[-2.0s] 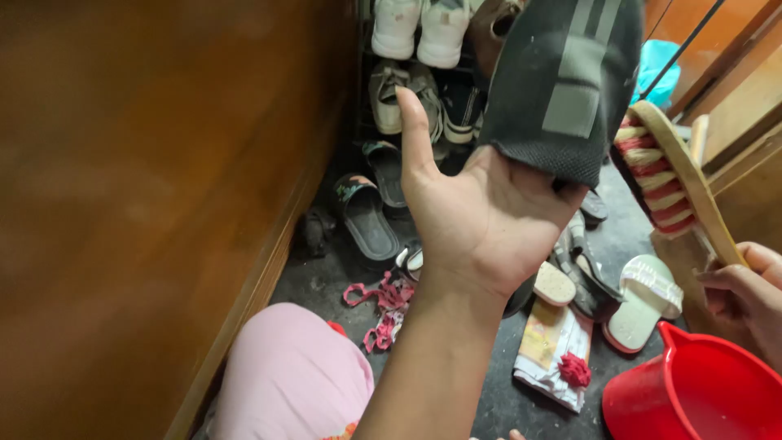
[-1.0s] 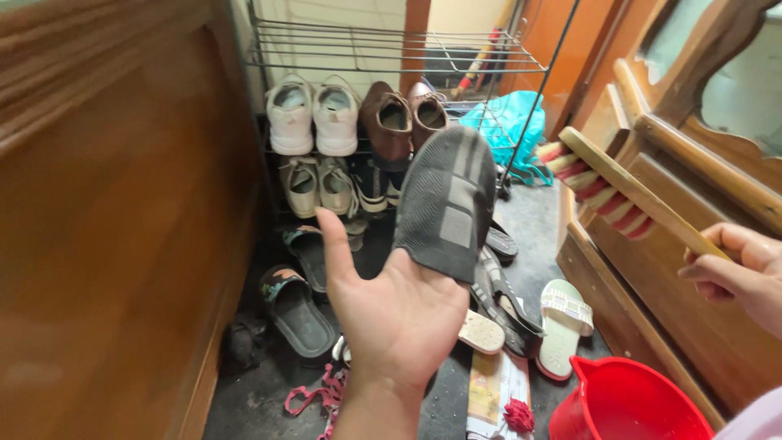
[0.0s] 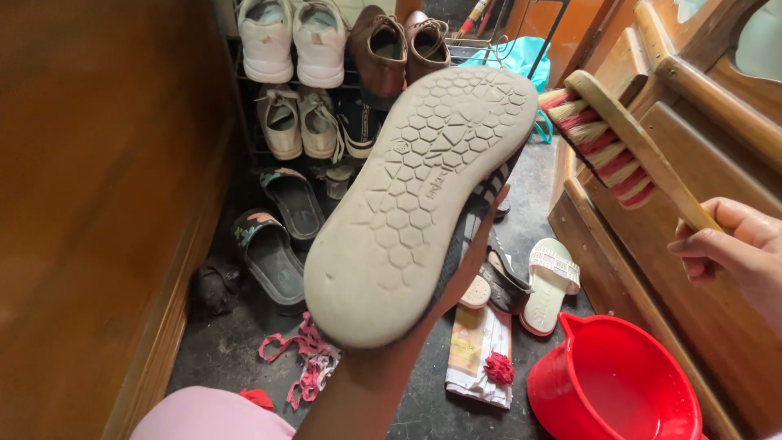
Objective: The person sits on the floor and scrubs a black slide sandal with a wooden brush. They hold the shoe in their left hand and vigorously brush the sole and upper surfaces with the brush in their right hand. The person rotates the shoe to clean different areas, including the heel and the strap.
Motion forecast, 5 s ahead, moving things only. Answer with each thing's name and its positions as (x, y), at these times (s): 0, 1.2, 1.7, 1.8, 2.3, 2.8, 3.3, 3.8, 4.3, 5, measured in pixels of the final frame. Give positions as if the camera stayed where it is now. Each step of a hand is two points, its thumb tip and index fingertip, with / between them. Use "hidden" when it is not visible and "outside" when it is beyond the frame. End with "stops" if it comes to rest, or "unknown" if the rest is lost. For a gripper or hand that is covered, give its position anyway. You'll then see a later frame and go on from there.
black slip-on shoe with grey stripes: (415, 202) (344, 302) (350, 315) (355, 320) (363, 304) (372, 304) (374, 305) (379, 287) (355, 231) (355, 210)
wooden brush with red and white bristles: (617, 144) (468, 184) (410, 232) (406, 235) (415, 197) (391, 223) (398, 223) (408, 207) (370, 268) (363, 258)
left hand: (512, 208)/(479, 194) (240, 292)/(345, 246) (232, 304)/(356, 248) (233, 304)/(356, 246) (248, 299)/(360, 246) (252, 300)/(350, 244) (250, 299)/(354, 235) (257, 292)/(372, 238) (228, 292)/(347, 235) (203, 301)/(333, 242)
right hand: (683, 241)/(687, 239) (551, 190)/(565, 181) (481, 253)/(511, 257) (475, 264)/(511, 266) (480, 252)/(510, 232) (464, 271)/(499, 259) (475, 273)/(507, 259) (459, 255)/(481, 246) (455, 297)/(483, 278) (454, 295)/(478, 271)

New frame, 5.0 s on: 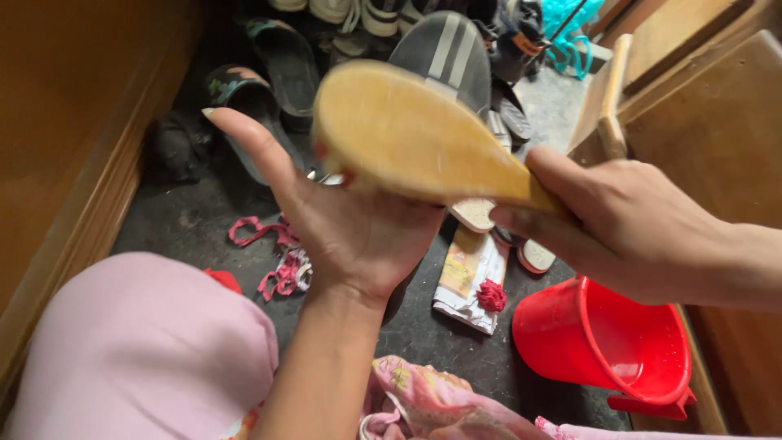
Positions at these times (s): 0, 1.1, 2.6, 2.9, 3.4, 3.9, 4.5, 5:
black slip-on shoe with grey stripes: (442, 59) (397, 141) (375, 116) (372, 113) (298, 175) (298, 254) (362, 190) (387, 118)
wooden brush with red and white bristles: (415, 141) (466, 68) hidden hidden (439, 37) (385, 145) (472, 59) (505, 28)
left hand: (227, 128)/(396, 102) (213, 133)/(379, 76) (188, 102)/(369, 51) (190, 94)/(372, 47) (491, 191)/(477, 152) (455, 180)/(443, 165) (471, 183)/(434, 181) (147, 122)/(345, 27)
right hand: (518, 201)/(546, 183) (515, 142)/(512, 136) (450, 135)/(458, 123) (478, 105)/(489, 96) (524, 115)/(542, 108) (538, 187)/(571, 177) (526, 114)/(565, 123) (526, 77)/(568, 81)

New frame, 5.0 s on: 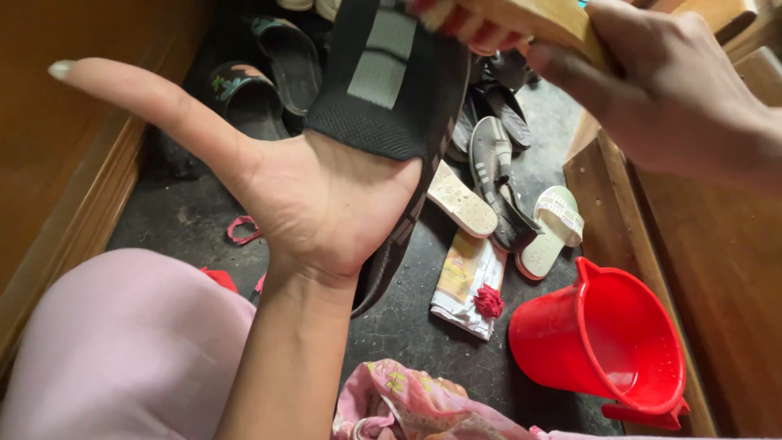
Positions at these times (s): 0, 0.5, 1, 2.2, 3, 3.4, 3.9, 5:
black slip-on shoe with grey stripes: (397, 110) (405, 128) (403, 149) (326, 189) (378, 120) (344, 210) (368, 220) (324, 238)
wooden brush with red and white bristles: (519, 20) (480, 41) (470, 36) (437, 48) (355, 207) (460, 85) (487, 99) (391, 134)
left hand: (150, 107)/(357, 13) (162, 99)/(345, 21) (289, 65)/(349, 58) (433, 152)/(404, 169) (406, 200)/(415, 169) (412, 196)/(411, 190) (417, 220)/(418, 209) (430, 175)/(411, 177)
right hand: (540, 72)/(583, 76) (527, 114)/(533, 107) (512, 92)/(548, 91) (516, 146)/(520, 148) (484, 261)/(514, 242) (519, 159)/(545, 168) (524, 159)/(556, 164) (495, 190)/(538, 184)

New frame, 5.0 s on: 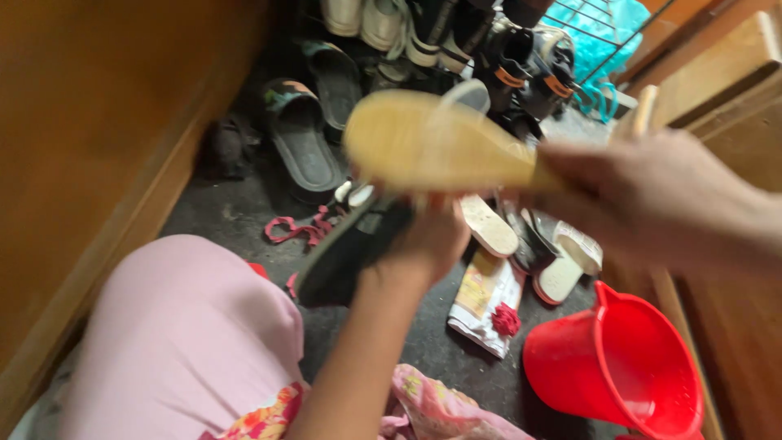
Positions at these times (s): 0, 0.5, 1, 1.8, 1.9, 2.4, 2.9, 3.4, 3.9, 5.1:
black slip-on shoe with grey stripes: (364, 238) (451, 245) (427, 156) (435, 134) (441, 135) (417, 160) (382, 213) (389, 240) (451, 128) (445, 188)
wooden brush with red and white bristles: (440, 147) (467, 177) (494, 113) (509, 35) (524, 25) (527, 38) (508, 69) (502, 89) (528, 83) (487, 114)
left hand: (470, 187)/(449, 188) (321, 111)/(440, 101) (292, 115)/(414, 87) (344, 85)/(413, 75) (369, 87)/(416, 76) (477, 168)/(467, 156) (431, 232)/(406, 212) (410, 273)/(409, 277) (423, 56)/(447, 58) (363, 49)/(416, 49)
right hand: (535, 204)/(575, 201) (539, 245)/(559, 230) (548, 203)/(535, 189) (554, 109)/(576, 123) (557, 93)/(579, 112) (566, 101)/(593, 136) (545, 130)/(566, 152) (544, 145)/(553, 141) (571, 179)/(559, 162) (545, 218)/(529, 211)

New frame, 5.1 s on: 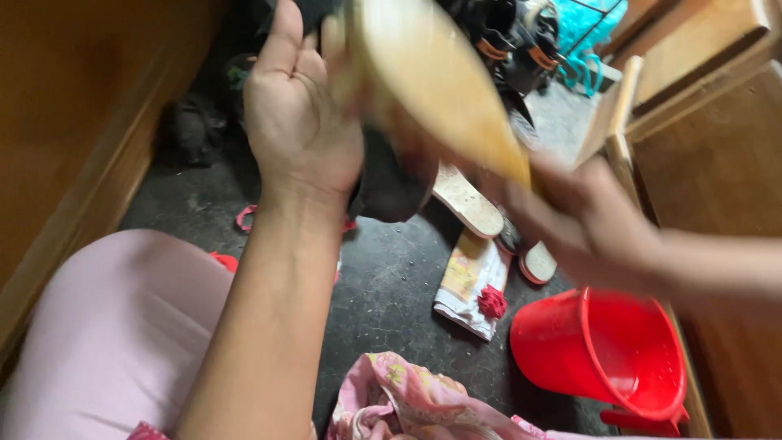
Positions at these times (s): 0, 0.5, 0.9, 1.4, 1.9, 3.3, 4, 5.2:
black slip-on shoe with grey stripes: (391, 171) (375, 212) (424, 161) (371, 65) (405, 88) (415, 89) (428, 85) (411, 114)
wooden brush with red and white bristles: (434, 86) (405, 132) (433, 26) (448, 152) (613, 29) (361, 191) (346, 156) (311, 183)
left hand: (280, 11)/(342, 10) (286, 54)/(343, 51) (324, 77)/(359, 60) (304, 83)/(383, 79) (277, 49)/(370, 41) (424, 129)/(410, 109) (437, 141)/(425, 125) (451, 153)/(441, 121)
right hand: (501, 199)/(486, 191) (495, 225)/(488, 203) (470, 79)/(487, 83) (532, 228)/(526, 212) (609, 63)/(605, 70) (510, 183)/(516, 132) (465, 153)/(486, 85) (424, 182)/(451, 116)

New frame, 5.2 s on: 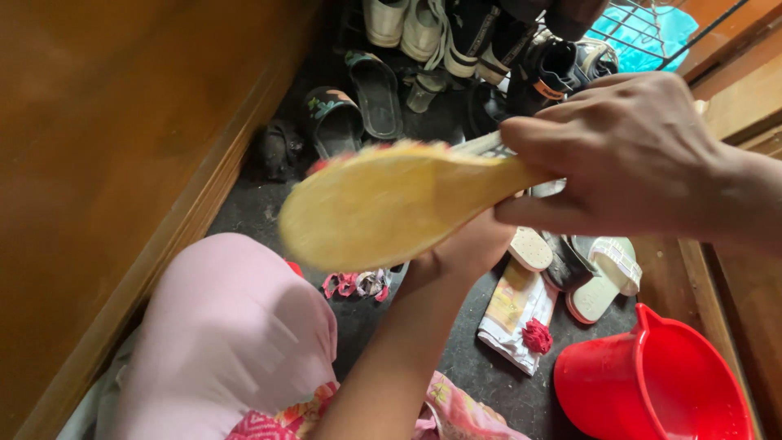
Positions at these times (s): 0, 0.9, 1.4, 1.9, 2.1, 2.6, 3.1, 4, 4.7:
black slip-on shoe with grey stripes: (483, 147) (445, 171) (396, 179) (406, 238) (408, 242) (447, 241) (499, 167) (489, 157) (379, 169)
wooden brush with red and white bristles: (397, 204) (553, 51) (545, 83) (536, 87) (538, 86) (559, 53) (612, 28) (524, 90) (525, 100)
left hand: (519, 184)/(511, 154) (481, 209)/(481, 157) (428, 214)/(411, 184) (440, 282)/(421, 242) (422, 290)/(418, 258) (476, 274)/(462, 266) (469, 151)/(486, 158) (449, 124)/(464, 115) (404, 97)/(494, 81)
right hand: (500, 210)/(530, 153) (607, 106)/(616, 98) (604, 135)/(619, 122) (603, 134)/(622, 123) (595, 133)/(616, 122) (612, 104)/(615, 86) (659, 74)/(659, 58) (580, 140)/(621, 135) (586, 155)/(627, 150)

